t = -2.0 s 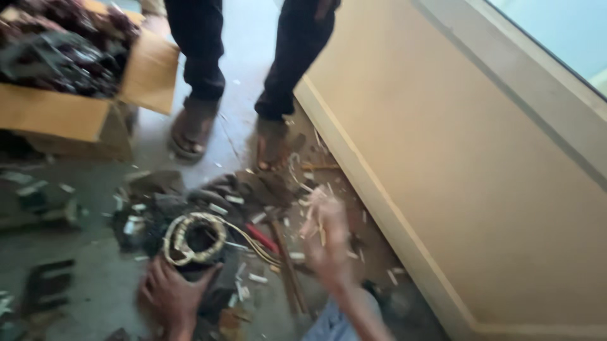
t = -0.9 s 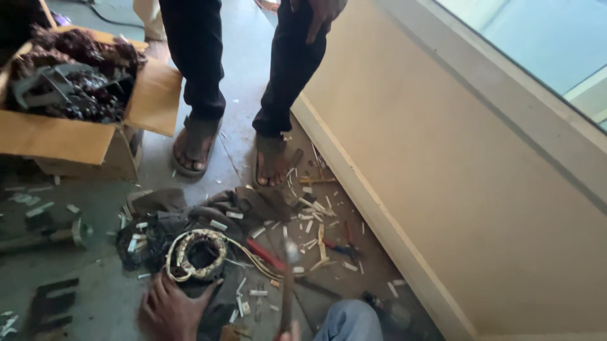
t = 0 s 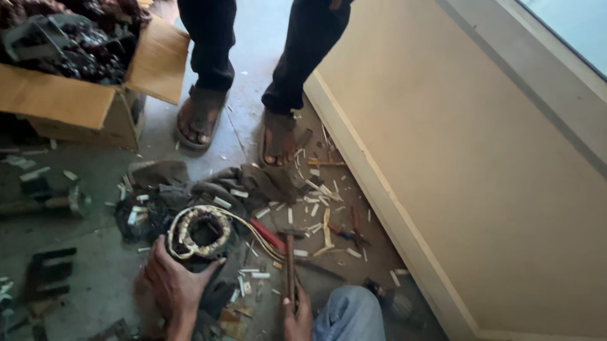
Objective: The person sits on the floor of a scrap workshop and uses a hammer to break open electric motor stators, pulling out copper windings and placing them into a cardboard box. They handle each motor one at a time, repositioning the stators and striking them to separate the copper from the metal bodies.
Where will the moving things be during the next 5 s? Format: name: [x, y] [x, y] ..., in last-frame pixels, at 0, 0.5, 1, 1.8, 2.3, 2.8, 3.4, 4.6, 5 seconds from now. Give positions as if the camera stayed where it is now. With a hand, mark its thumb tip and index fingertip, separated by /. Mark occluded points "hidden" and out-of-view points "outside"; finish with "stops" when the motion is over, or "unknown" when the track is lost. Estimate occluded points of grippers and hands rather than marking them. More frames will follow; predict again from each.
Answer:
motor stator with windings and lead wires: [200, 235] [199, 239] [187, 241] [190, 255] [186, 266] [194, 266] [197, 266] [198, 261] [200, 260]
wooden-handled hammer: [290, 268] [277, 284] [277, 284] [277, 284] [277, 284] [277, 284] [277, 284] [300, 276] [276, 287]
steel nail: hidden hidden hidden hidden hidden hidden [225, 253] [242, 242] [242, 242]
left hand: [221, 259]/[164, 235] [192, 270]/[208, 207] [192, 274]/[180, 214] [216, 272]/[181, 228] [215, 286]/[142, 251] [212, 289]/[168, 248] [217, 286]/[170, 242] [222, 281]/[166, 246] [224, 278]/[171, 240]
right hand: [284, 295]/[294, 278] [246, 263]/[239, 251] [252, 271]/[246, 257] [247, 278]/[238, 265] [235, 263]/[231, 255] [216, 247]/[222, 246] [220, 245]/[227, 246] [302, 267]/[285, 284] [287, 263]/[277, 293]

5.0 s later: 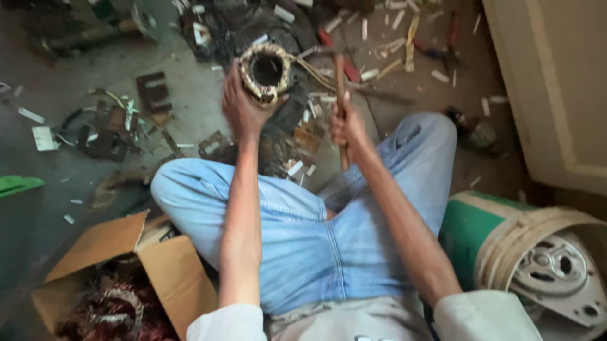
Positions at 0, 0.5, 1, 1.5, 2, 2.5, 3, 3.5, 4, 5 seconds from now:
wooden-handled hammer: [341, 102] [361, 79] [358, 86] [356, 84] [359, 77] [328, 89] [355, 80] [382, 81] [385, 76] [367, 57]
left hand: [291, 92]/[234, 49] [291, 87]/[235, 45] [292, 90]/[234, 49] [293, 89]/[234, 49] [292, 88]/[235, 48] [291, 87]/[240, 48] [294, 86]/[242, 48] [296, 84]/[242, 44] [297, 85]/[248, 44] [296, 87]/[249, 45]
right hand: [356, 78]/[343, 109] [366, 65]/[347, 88] [359, 70]/[345, 95] [354, 67]/[341, 93] [363, 54]/[350, 80] [325, 81]/[330, 85] [353, 82]/[349, 102] [378, 81]/[363, 101] [386, 77]/[367, 93] [332, 32]/[341, 21]

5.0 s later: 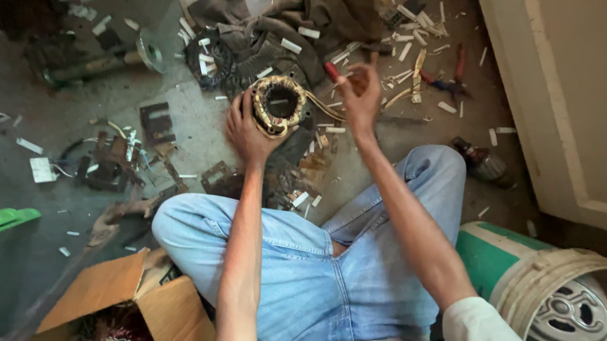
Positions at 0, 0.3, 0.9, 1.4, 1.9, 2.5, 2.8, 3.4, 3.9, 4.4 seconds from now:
wooden-handled hammer: [372, 95] [372, 95] [372, 95] [386, 99] [372, 137] [370, 136] [339, 139] [365, 138] [340, 136] [368, 130]
right hand: [335, 71]/[345, 60] [319, 83]/[326, 81] [311, 75]/[313, 71] [379, 98]/[387, 100] [380, 137]/[359, 150] [377, 138]/[356, 150] [349, 137]/[335, 156] [354, 150]/[347, 155] [340, 145]/[335, 161] [358, 146]/[350, 156]

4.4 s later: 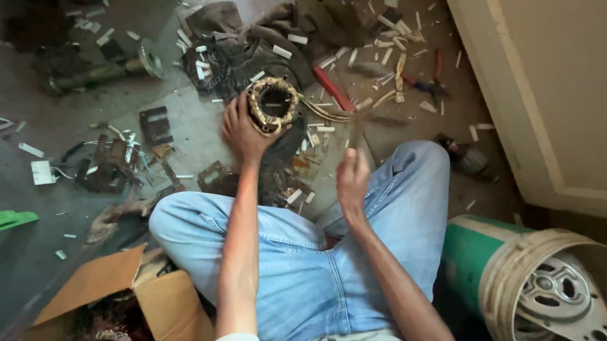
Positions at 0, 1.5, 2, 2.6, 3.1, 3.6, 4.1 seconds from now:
wooden-handled hammer: [357, 133] [336, 129] [345, 134] [365, 113] [364, 92] stops
steel nail: [306, 93] [306, 93] [306, 93] [306, 93] [306, 93] [266, 71] [350, 128]
left hand: [293, 121]/[247, 83] [299, 112]/[253, 73] [297, 115]/[251, 76] [296, 117]/[250, 78] [292, 121]/[250, 85] [294, 124]/[249, 88] [273, 109]/[250, 93]
right hand: [348, 147]/[341, 158] [336, 131]/[331, 148] [344, 139]/[336, 160] [361, 122]/[356, 136] [299, 62]/[293, 54] [269, 72]/[271, 60] [349, 125]/[354, 123]

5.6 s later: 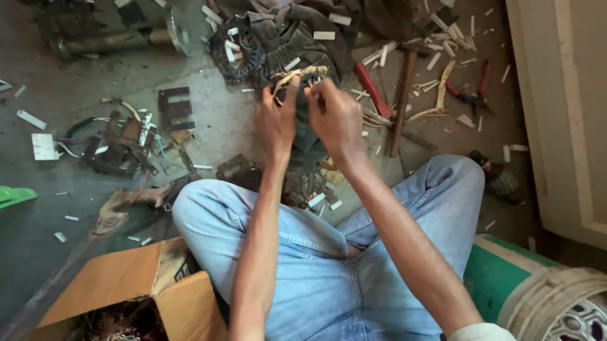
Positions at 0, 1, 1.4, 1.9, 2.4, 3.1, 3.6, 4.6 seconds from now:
wooden-handled hammer: [402, 99] [414, 96] [349, 156] [369, 161] [396, 152] [392, 114] stops
steel nail: [310, 85] [318, 106] [318, 106] [318, 106] hidden hidden [371, 113] [317, 99]
right hand: [309, 93]/[317, 93] [400, 96]/[401, 102] [360, 184]/[364, 187] [375, 189]/[383, 190] [390, 197]/[396, 202] [371, 141]/[372, 134] [361, 112]/[364, 105] [317, 97]/[322, 92]

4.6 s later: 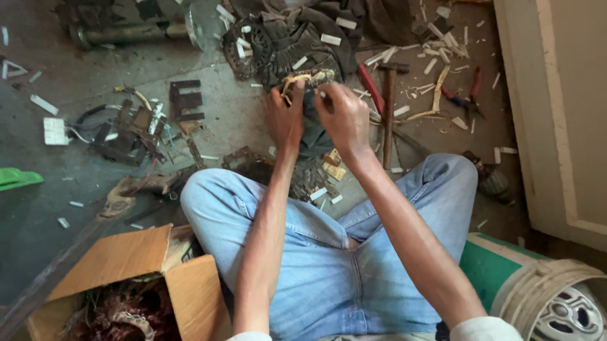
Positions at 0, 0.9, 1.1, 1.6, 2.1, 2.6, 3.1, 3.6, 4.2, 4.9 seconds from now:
motor stator with windings and lead wires: [310, 90] [324, 96] [326, 96] [346, 98] [349, 114] [347, 113] [312, 95] [307, 91] [301, 100] [314, 93]
steel nail: [322, 95] [341, 103] [345, 98] [365, 114] [379, 125] [383, 117] hidden hidden hidden hidden
left hand: [302, 78]/[285, 88] [319, 90]/[293, 89] [323, 89]/[296, 91] [347, 84]/[319, 98] [349, 98]/[329, 95] [354, 135]/[349, 85] [332, 108]/[291, 46] [346, 97]/[317, 58] [332, 92]/[300, 49] [315, 111]/[304, 71]
right hand: [320, 96]/[324, 91] [342, 103]/[346, 102] [353, 95]/[353, 95] [371, 103]/[385, 110] [380, 119]/[376, 131] [377, 108]/[380, 118] [336, 79]/[350, 84] [320, 75]/[323, 78] [292, 75]/[300, 76] [387, 91]/[405, 84]

